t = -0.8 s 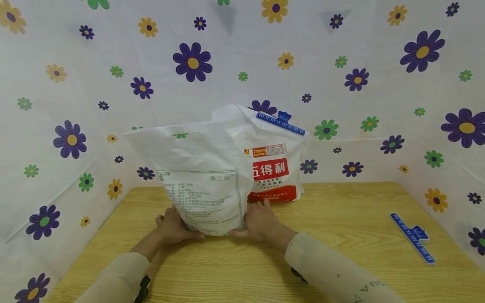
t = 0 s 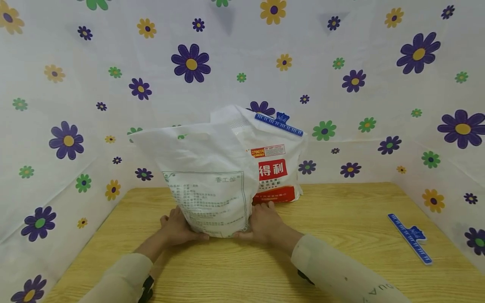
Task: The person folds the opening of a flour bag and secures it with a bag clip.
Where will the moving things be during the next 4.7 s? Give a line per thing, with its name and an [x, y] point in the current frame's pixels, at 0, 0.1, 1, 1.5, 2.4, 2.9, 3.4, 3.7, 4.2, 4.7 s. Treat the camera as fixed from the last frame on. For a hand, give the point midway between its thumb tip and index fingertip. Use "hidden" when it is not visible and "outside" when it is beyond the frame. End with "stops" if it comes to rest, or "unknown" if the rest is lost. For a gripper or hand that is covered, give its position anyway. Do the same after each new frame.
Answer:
white flour bag with green print: [205, 181] [206, 181] [211, 181] [215, 182] [222, 183] [227, 182] [234, 183] [239, 182] [246, 183] [254, 185]
left hand: [199, 217] [199, 217] [204, 217] [206, 217] [212, 217] [216, 218] [221, 218] [223, 218] [227, 220] [233, 221]
right hand: [231, 218] [231, 218] [235, 218] [236, 217] [241, 218] [245, 218] [250, 219] [255, 220] [268, 224] [274, 224]

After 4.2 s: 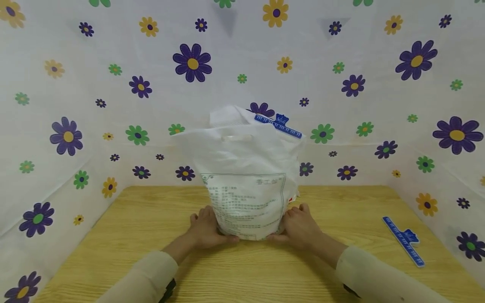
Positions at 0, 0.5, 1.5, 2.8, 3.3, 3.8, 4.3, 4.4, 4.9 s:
left hand: [225, 220] [231, 221] [228, 221] [201, 158] [207, 124] [250, 128] [263, 132] [264, 134] [263, 140]
right hand: [265, 225] [272, 224] [275, 221] [291, 174] [284, 160] [276, 161] [281, 164] [279, 165] [274, 176]

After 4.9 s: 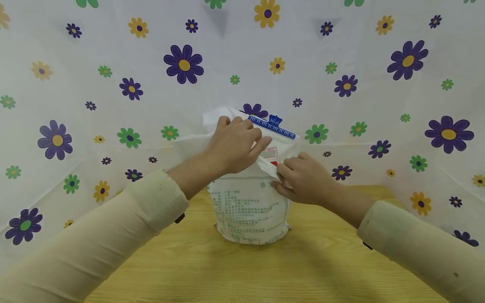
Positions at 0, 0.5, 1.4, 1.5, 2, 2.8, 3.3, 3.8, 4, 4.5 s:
left hand: [256, 141] [247, 156] [241, 156] [240, 157] [241, 157] stops
right hand: [267, 178] [271, 171] [265, 173] [265, 174] [278, 166] [307, 166] [323, 167] [336, 169] [342, 170] [356, 175]

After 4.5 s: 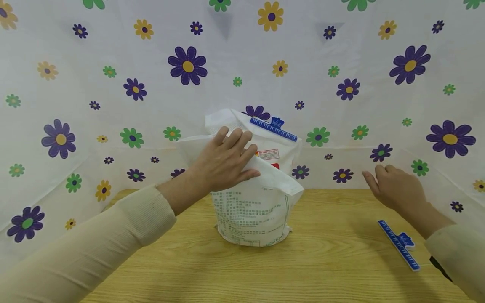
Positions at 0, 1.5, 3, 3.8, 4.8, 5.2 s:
blue bag clip: [399, 244] [399, 244] [386, 232] [368, 214] [350, 202] [343, 199]
right hand: [357, 178] [386, 219] [372, 214] [355, 198] [334, 185] [328, 184]

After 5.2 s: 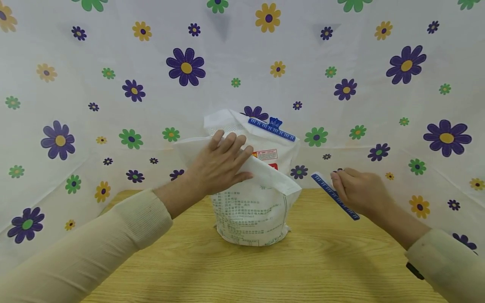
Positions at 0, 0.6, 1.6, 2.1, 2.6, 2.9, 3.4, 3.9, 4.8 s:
blue bag clip: [336, 196] [327, 202] [309, 197] [301, 194] [295, 190] [292, 189] [290, 188] [285, 186] [271, 178]
right hand: [325, 183] [314, 186] [297, 183] [289, 178] [284, 175] [281, 173] [278, 171] [274, 169] [260, 162]

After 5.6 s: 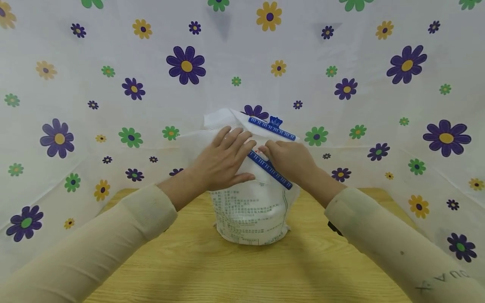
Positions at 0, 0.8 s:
left hand: [246, 159] [215, 145]
right hand: [258, 154] [282, 154]

